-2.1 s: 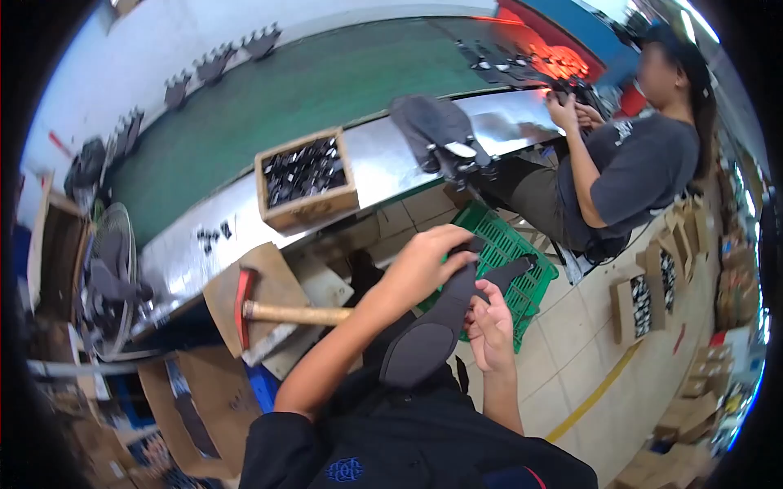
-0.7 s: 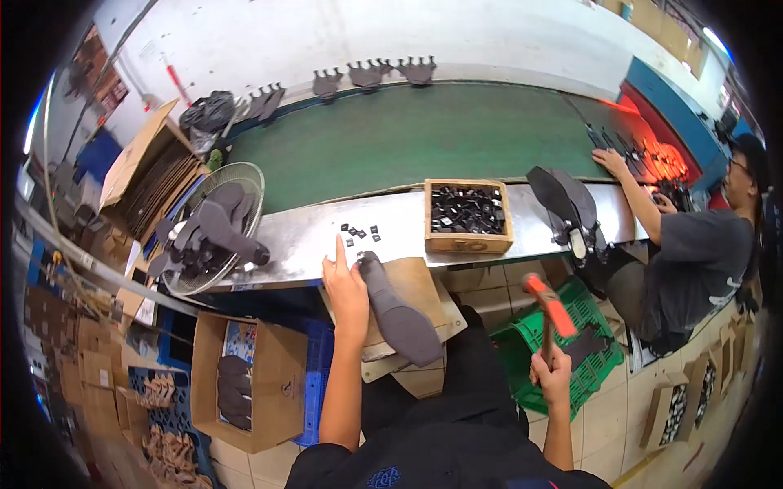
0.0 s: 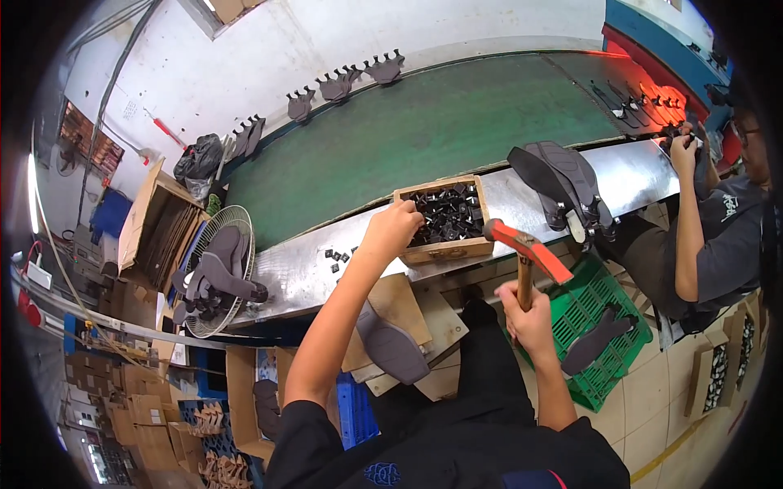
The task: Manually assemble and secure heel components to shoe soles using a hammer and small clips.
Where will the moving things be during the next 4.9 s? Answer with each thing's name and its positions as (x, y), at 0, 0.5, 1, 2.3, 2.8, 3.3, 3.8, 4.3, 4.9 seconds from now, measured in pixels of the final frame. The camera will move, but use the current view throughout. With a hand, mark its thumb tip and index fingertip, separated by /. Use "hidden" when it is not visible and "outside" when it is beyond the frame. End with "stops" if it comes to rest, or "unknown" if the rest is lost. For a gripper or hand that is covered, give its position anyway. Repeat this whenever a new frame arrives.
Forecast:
red-headed hammer with wooden handle: (525, 271) (505, 260) (430, 277) (399, 257) (360, 284) (359, 305) (364, 317) (385, 315) (378, 333)
dark heeled shoe sole: (383, 335) (383, 335) (383, 335) (383, 335) (397, 353) (399, 356) (397, 356) (399, 357) (389, 466)
small black heel tip: hidden hidden (381, 331) (378, 305) (365, 306) (367, 305) (369, 304) (371, 303) (404, 419)
left hand: (417, 229)/(416, 228) (413, 225)/(414, 222) (365, 341)/(371, 330) (356, 294)/(320, 273) (378, 314)/(367, 303) (377, 315)/(373, 305) (378, 314)/(376, 303) (385, 320)/(328, 285) (403, 437)/(412, 427)
right hand: (503, 291)/(500, 299) (478, 281)/(471, 274) (397, 327)/(392, 310) (383, 309)/(385, 302) (375, 304)/(369, 292) (380, 310)/(368, 298) (401, 346)/(376, 313) (419, 360)/(393, 326) (423, 343)/(384, 331)

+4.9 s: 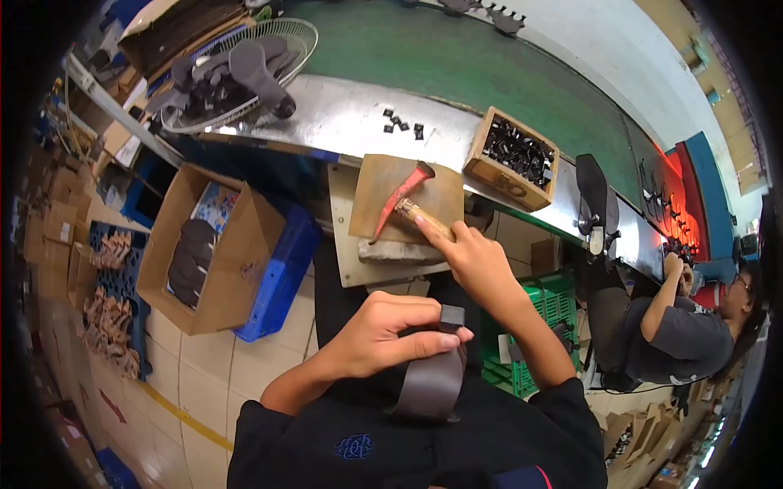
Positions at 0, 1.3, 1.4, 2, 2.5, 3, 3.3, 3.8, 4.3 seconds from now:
red-headed hammer with wooden handle: (418, 214) (441, 229) (441, 229) (441, 229) (413, 219) (531, 315) (536, 304) (538, 273) (563, 239)
dark heeled shoe sole: (434, 373) (427, 301) (334, 240) (320, 40) hidden hidden hidden hidden hidden
dark heeled shoe sole: hidden (600, 192) (600, 192) (614, 220) (395, 262) (438, 238) (439, 244) stops
left hand: (449, 338)/(450, 331) (401, 247)/(403, 241) (261, 134)/(275, 130) (434, 106)/(432, 64) (404, 206)/(396, 172) (443, 158)/(435, 131) (478, 157)/(482, 153) (471, 142)/(479, 142) (506, 177)/(503, 168)
right hand: (456, 249)/(431, 216) (549, 234)/(562, 212) (583, 227)/(599, 221) (627, 223)/(628, 217) (427, 242)/(451, 215) (511, 329)/(517, 330) (519, 307)/(513, 314) (522, 275)/(512, 281) (533, 238)/(521, 228)

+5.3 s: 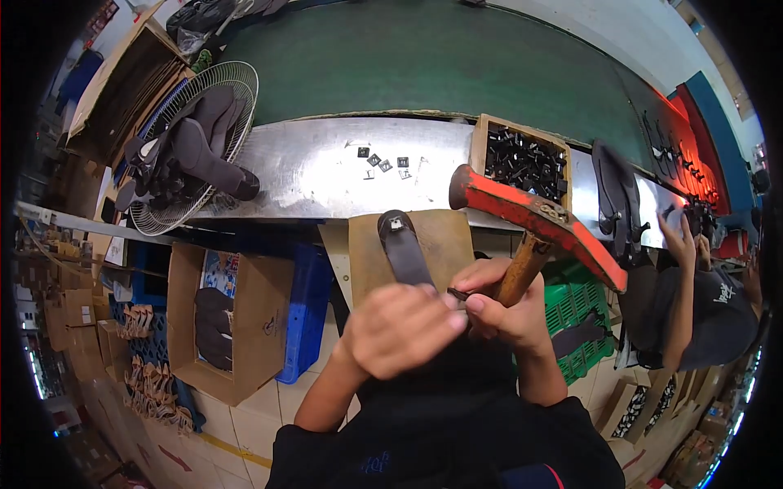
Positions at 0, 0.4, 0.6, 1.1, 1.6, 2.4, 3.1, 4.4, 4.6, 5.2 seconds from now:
red-headed hammer with wooden handle: (533, 244) (513, 215) (468, 212) (436, 232) (436, 216) (446, 311) (456, 265) (457, 298) stops
dark heeled shoe sole: (410, 267) (423, 307) (431, 317) (425, 319) (426, 321) (433, 310) (435, 408) (506, 446) (477, 397) (221, 129)
small black heel tip: (458, 296) (452, 250) (428, 242) (416, 245) (420, 245) (427, 299) (432, 354) (540, 395) hidden hidden
left hand: (452, 324)/(451, 304) (415, 246)/(408, 227) (425, 261)/(415, 240) (429, 265)/(417, 245) (423, 260)/(422, 238) (430, 266)/(380, 186) (432, 373)/(444, 361) (539, 411)/(537, 428) (489, 357)/(491, 363) (178, 169)/(142, 172)
right hand: (468, 303)/(461, 279) (461, 259)/(454, 247) (446, 242)/(433, 238) (431, 253)/(422, 233) (452, 247)/(443, 226) (465, 338)/(469, 303) (476, 303)/(465, 268) (566, 385)/(522, 399) (562, 331)/(535, 315) (688, 207)/(694, 207)

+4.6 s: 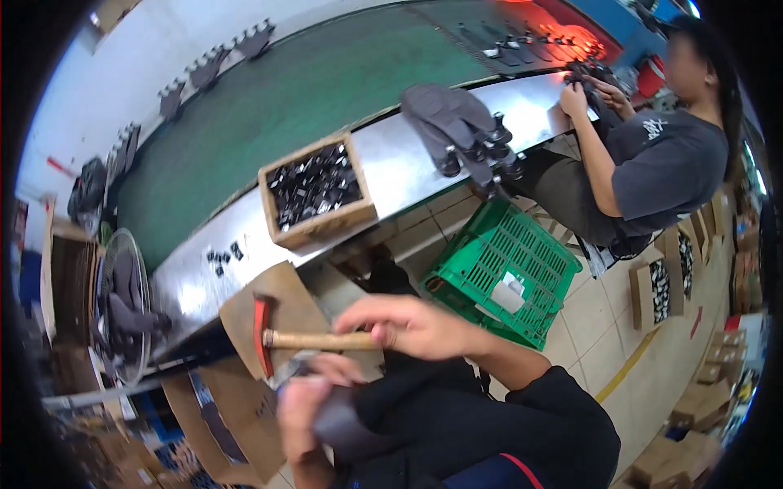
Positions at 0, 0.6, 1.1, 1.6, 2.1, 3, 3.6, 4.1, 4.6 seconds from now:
red-headed hammer with wooden handle: (306, 341) (306, 341) (306, 341) (415, 307) (485, 286) (385, 317) (365, 323) (259, 255) (242, 283)
dark heeled shoe sole: (336, 416) (129, 289) hidden hidden hidden hidden hidden hidden hidden
dark heeled shoe sole: hidden (506, 96) (260, 407) (280, 358) (273, 344) (273, 344) (273, 344) (305, 326) (316, 338)
small black heel tip: hidden hidden hidden hidden hidden (309, 383) (307, 396) (252, 291) hidden
left hand: (304, 382)/(325, 384) (119, 331)/(102, 343) (297, 396)/(236, 334) (231, 298)/(211, 296) (296, 193)/(299, 188) (311, 395)/(300, 401) (306, 407)/(293, 410) (258, 284)/(243, 274) (270, 302)/(256, 295)
right hand: (372, 329)/(351, 323) (527, 77)/(534, 71) (279, 406)/(221, 369) (426, 343)/(434, 336) (460, 307)/(466, 318) (319, 399)/(305, 355) (318, 410)/(303, 376) (265, 298)/(262, 282) (262, 298)/(257, 287)

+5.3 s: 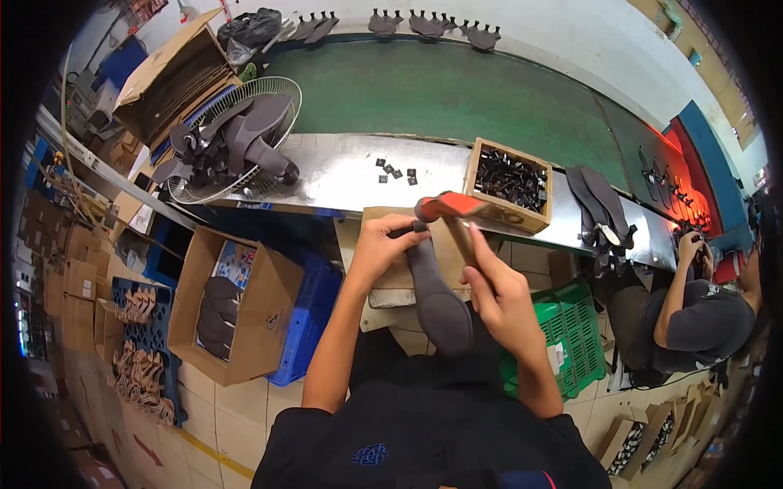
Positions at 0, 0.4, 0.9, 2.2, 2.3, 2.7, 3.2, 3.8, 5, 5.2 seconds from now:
red-headed hammer with wooden handle: (455, 224) (447, 231) (534, 230) (438, 261) (438, 261) (438, 261) (438, 261) (438, 261) (533, 300) (578, 343)
dark heeled shoe sole: (434, 293) (434, 296) (432, 296) (466, 421) (471, 412) (221, 109) (300, 100) hidden hidden hidden
dark heeled shoe sole: hidden hidden hidden hidden hidden (614, 198) (631, 159) (186, 137) hidden hidden
dark heeled shoe sole: hidden hidden hidden hidden hidden hidden hidden (602, 206) (401, 287) (398, 276)
small black heel tip: hidden hidden (417, 232) (485, 389) (484, 380) hidden hidden hidden hidden hidden
left hand: (420, 238)/(422, 225) (423, 242)/(407, 204) (417, 255)/(383, 191) (467, 422)/(481, 417) (464, 407)/(483, 401) (154, 150)/(159, 149) (382, 152)/(374, 128) (201, 135)/(197, 147) (391, 225)/(370, 194) (399, 176)/(395, 164)
right hand: (469, 269)/(472, 221) (463, 277)/(462, 231) (503, 293)/(523, 243) (517, 374)/(462, 388) (507, 362)/(455, 369) (608, 234)/(623, 231) (631, 173)/(636, 178) (618, 229)/(622, 227) (523, 319)/(536, 316) (549, 338)/(550, 341)

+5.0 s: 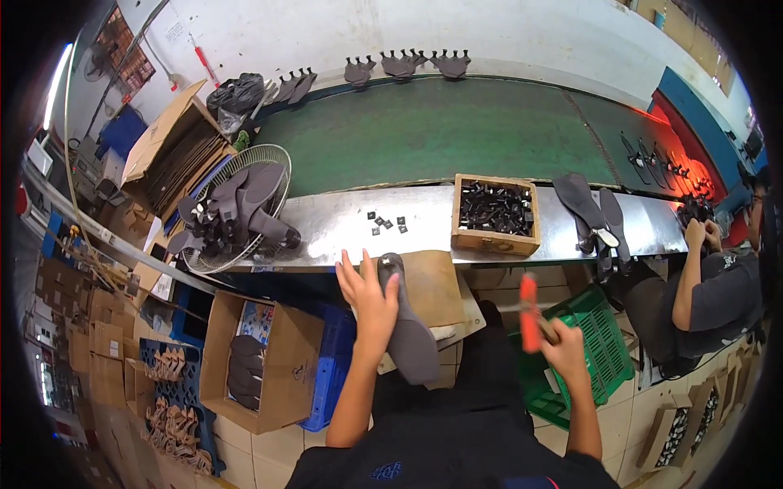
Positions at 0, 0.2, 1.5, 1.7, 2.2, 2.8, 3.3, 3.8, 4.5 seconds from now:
red-headed hammer with wooden handle: (537, 322) (589, 355) (447, 239) (410, 253) (405, 265) (398, 283) (419, 290) (428, 292) (452, 280)
dark heeled shoe sole: (407, 328) (404, 318) (417, 332) (433, 340) (437, 344) (435, 348) (433, 345) (432, 342) (438, 359)
small black heel tip: hidden hidden hidden (410, 282) (409, 287) hidden hidden (407, 285) (422, 313)
left hand: (388, 272)/(364, 247) (390, 225)/(386, 213) (405, 270)/(399, 258) (413, 290)/(405, 276) (412, 293)/(403, 280) (412, 295)/(407, 279) (411, 292)/(412, 280) (414, 304)/(390, 261) (423, 328)/(423, 312)
right hand: (531, 340)/(545, 335) (561, 354)/(563, 357) (438, 279)/(436, 268) (420, 279)/(423, 270) (422, 283)/(425, 275) (421, 289)/(413, 279) (448, 322)/(438, 281) (454, 331)/(440, 290) (465, 308)/(461, 269)

